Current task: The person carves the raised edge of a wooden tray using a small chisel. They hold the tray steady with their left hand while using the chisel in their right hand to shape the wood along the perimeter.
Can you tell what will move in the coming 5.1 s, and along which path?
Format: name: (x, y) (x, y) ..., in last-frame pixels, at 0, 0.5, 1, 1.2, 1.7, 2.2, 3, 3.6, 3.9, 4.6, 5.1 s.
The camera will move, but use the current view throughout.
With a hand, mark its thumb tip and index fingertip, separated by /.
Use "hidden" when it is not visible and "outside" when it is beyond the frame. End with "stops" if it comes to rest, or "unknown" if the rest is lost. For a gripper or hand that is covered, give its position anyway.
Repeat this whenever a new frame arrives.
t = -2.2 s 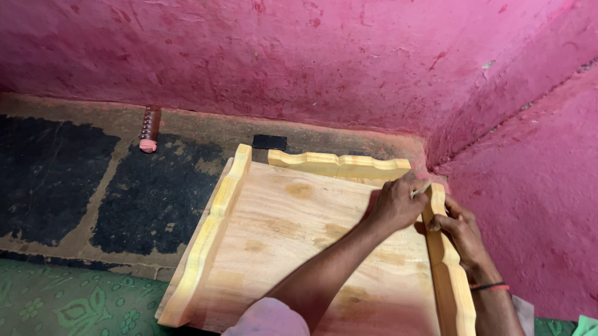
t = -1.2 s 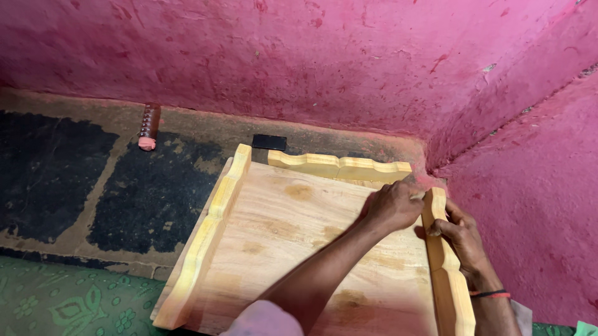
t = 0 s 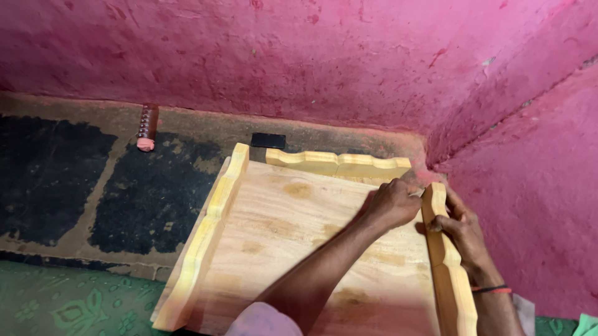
small folded piece of sandpaper: (416, 189) (413, 186) (416, 187) (420, 178) (413, 188) (422, 177) (424, 179) (417, 186) (414, 187) (415, 187) (424, 175)
left hand: (420, 196)/(424, 184) (419, 194)/(420, 186) (420, 190)/(425, 179) (419, 193)/(421, 181) (414, 194)/(417, 182) (417, 185)/(427, 169) (418, 187)/(424, 172) (421, 190)/(425, 181) (420, 184)/(425, 177) (417, 188)/(417, 180) (421, 183)/(427, 179)

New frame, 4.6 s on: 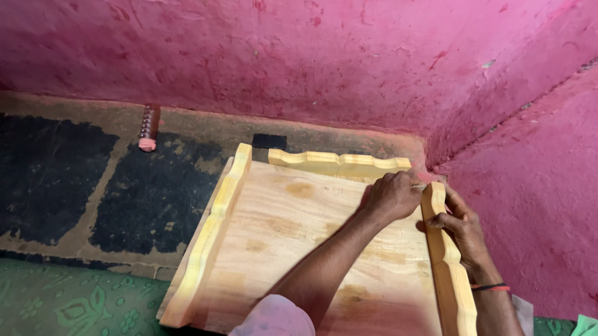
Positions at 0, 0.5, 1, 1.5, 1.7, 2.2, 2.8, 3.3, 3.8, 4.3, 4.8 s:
small folded piece of sandpaper: (419, 186) (428, 174) (418, 188) (423, 181) (426, 184) (418, 187) (425, 181) (417, 189) (426, 179) (421, 193) (430, 181)
left hand: (420, 187)/(420, 179) (425, 182)/(430, 178) (424, 189)/(418, 184) (424, 192)/(424, 187) (427, 189)/(420, 188) (423, 195)/(419, 189) (424, 193)/(419, 194) (423, 196)/(419, 192) (426, 194)/(421, 193) (422, 198)/(420, 188) (425, 192)/(424, 193)

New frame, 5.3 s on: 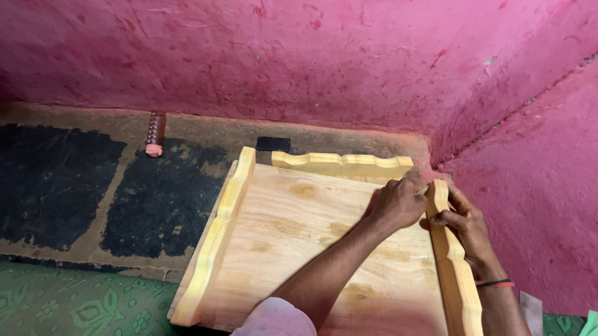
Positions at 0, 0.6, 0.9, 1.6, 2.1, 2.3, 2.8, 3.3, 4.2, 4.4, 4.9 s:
small folded piece of sandpaper: (422, 188) (423, 179) (426, 175) (428, 177) (424, 184) (428, 181) (426, 183) (427, 180) (425, 185) (425, 191) (430, 189)
left hand: (423, 193)/(422, 191) (422, 187)/(428, 177) (423, 183)/(426, 178) (426, 188)/(426, 181) (427, 185)/(425, 184) (424, 186)/(426, 183) (424, 185)/(423, 188) (426, 189)/(424, 182) (423, 190)/(422, 186) (420, 197)/(420, 188) (426, 196)/(423, 194)

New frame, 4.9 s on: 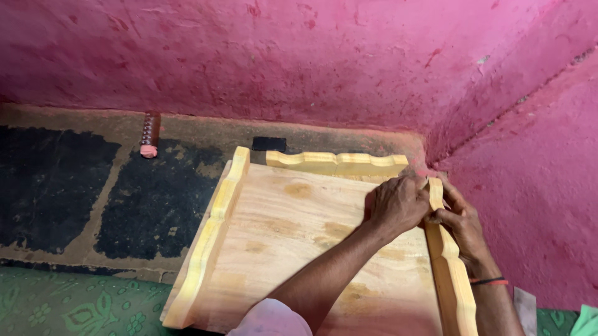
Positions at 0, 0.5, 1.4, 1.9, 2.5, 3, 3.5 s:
left hand: (420, 193)/(417, 191) (421, 196)/(413, 197) (420, 191)/(417, 187) (413, 195)/(414, 183) (415, 192)/(412, 184) (416, 183)/(411, 185) (412, 187)/(412, 178)

